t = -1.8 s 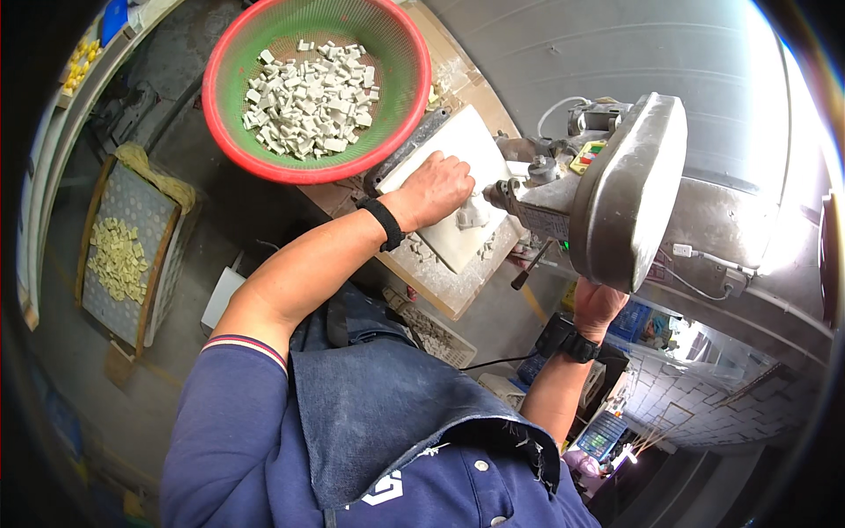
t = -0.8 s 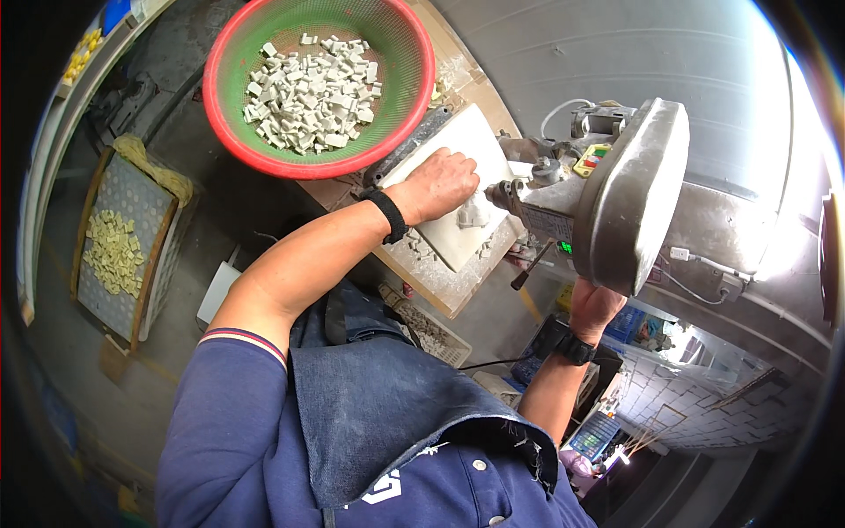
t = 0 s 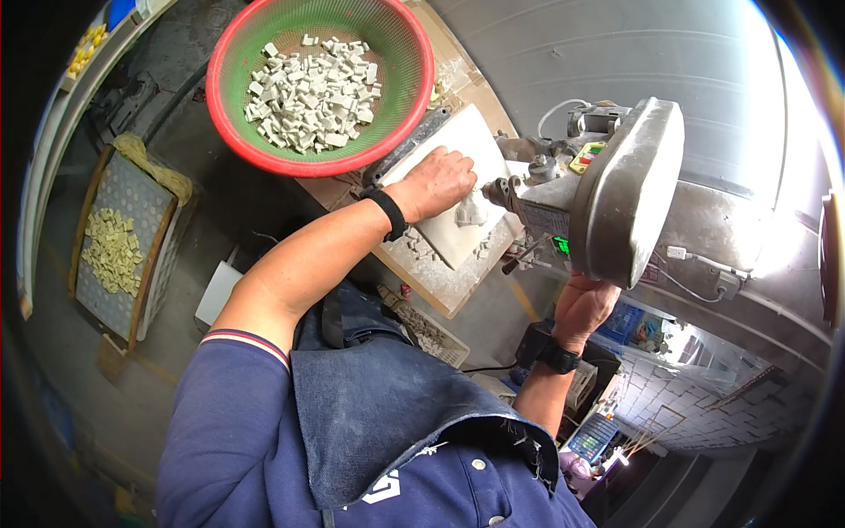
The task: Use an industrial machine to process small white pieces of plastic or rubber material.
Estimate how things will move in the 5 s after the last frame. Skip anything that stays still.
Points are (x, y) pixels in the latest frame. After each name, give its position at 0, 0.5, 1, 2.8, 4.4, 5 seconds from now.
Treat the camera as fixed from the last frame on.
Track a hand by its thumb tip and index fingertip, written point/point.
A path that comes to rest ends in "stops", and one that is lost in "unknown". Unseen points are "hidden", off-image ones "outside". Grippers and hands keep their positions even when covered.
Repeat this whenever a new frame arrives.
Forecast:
drill press feed handle with black knobs: (531, 251) (532, 248) (532, 242) (553, 254) (527, 272) (527, 272)
right hand: (619, 270)/(622, 245) (615, 274)/(618, 252) (604, 280)/(606, 263) (544, 293)/(543, 274) (509, 281)/(503, 276) (426, 254)/(435, 249)

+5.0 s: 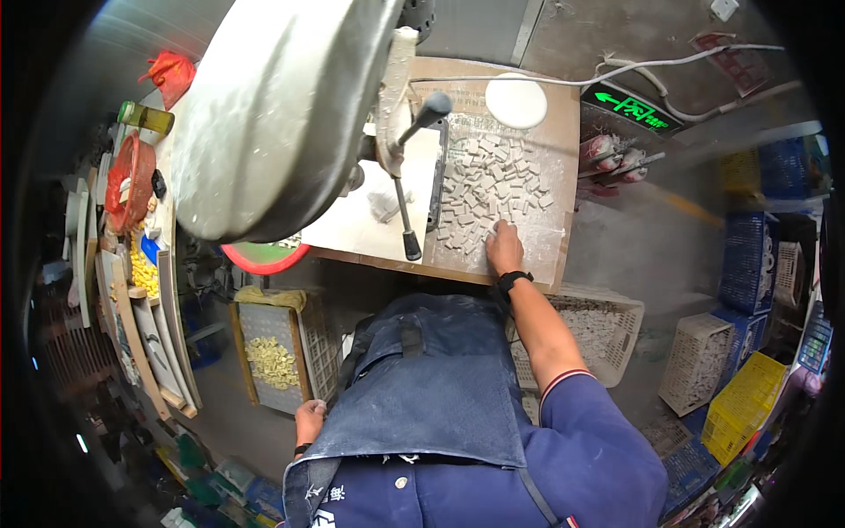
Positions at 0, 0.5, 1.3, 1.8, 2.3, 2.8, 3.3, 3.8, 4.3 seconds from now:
small white plastic piece: hidden (501, 234) (445, 285) (364, 274) (356, 257) (347, 258) (344, 215) (351, 209) (365, 197)
left hand: (323, 402)/(324, 402) (326, 371)/(326, 367) (367, 305)/(375, 288) (354, 290)/(360, 267) (349, 260)/(354, 248) (350, 268)/(356, 241) (343, 220)/(338, 209) (351, 216)/(345, 206) (361, 203)/(360, 192)
right hand: (493, 238)/(500, 228) (499, 238)/(502, 230) (450, 291)/(443, 288) (375, 279)/(378, 265) (359, 279)/(365, 265) (351, 277)/(351, 263) (404, 275)/(410, 264) (406, 217)/(411, 189) (401, 227)/(403, 189)

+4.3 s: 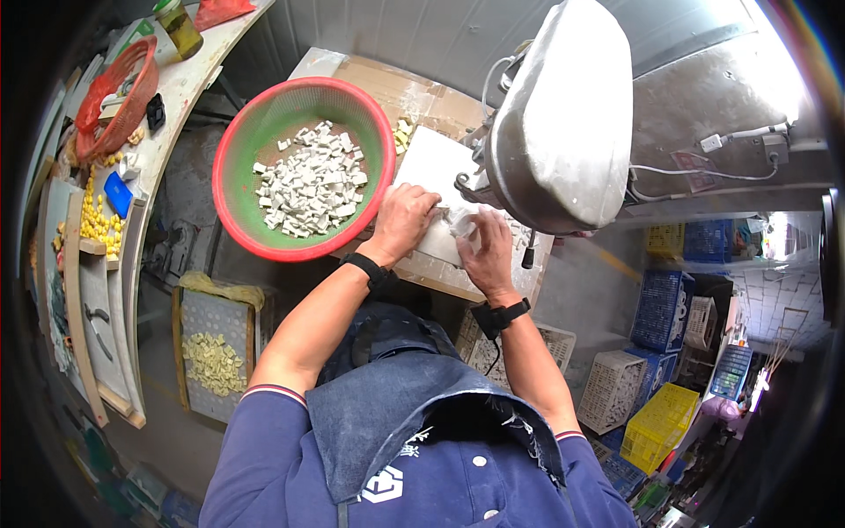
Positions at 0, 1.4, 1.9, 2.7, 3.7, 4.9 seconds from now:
small white plastic piece: (441, 207) (459, 198) hidden hidden hidden hidden
right hand: (461, 241)/(477, 210) (565, 268)/(567, 255) (611, 197)/(614, 176) (604, 199)/(618, 175) (523, 237)/(500, 235) (608, 222)/(606, 210)

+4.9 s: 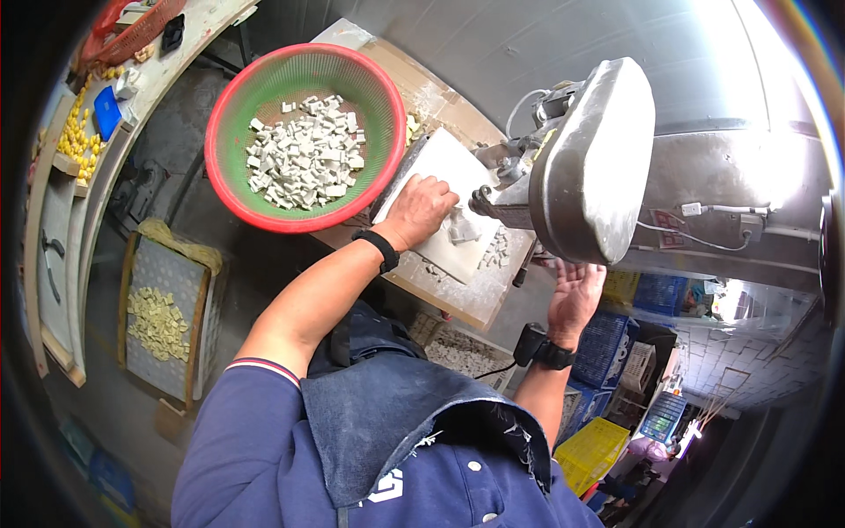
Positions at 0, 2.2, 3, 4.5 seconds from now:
right hand: (594, 260)/(592, 249) (585, 233)/(589, 220) (587, 237)/(589, 222) (603, 231)/(609, 225)

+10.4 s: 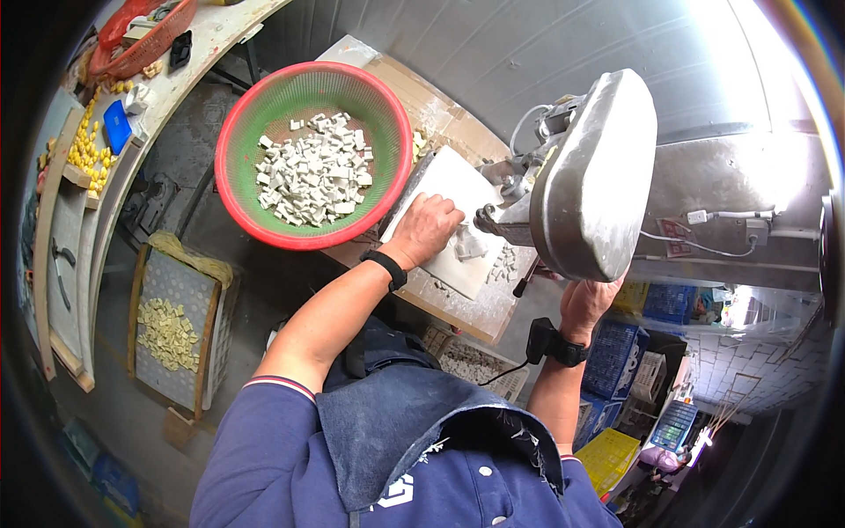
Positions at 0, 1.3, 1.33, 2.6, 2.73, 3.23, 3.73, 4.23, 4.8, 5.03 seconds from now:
drill press feed handle with black knobs: (528, 272) (532, 269) (532, 270) (537, 256) (538, 255) (556, 258) (557, 260) (560, 264) (543, 265) (540, 273)
right hand: (597, 255)/(614, 239) (603, 255)/(616, 237) (604, 255)/(616, 238) (583, 276)/(594, 272) (579, 280)/(588, 276) (566, 291)/(572, 284) (559, 297)/(567, 285) (554, 304)/(565, 288) (585, 286)/(593, 272) (612, 252)/(619, 236)

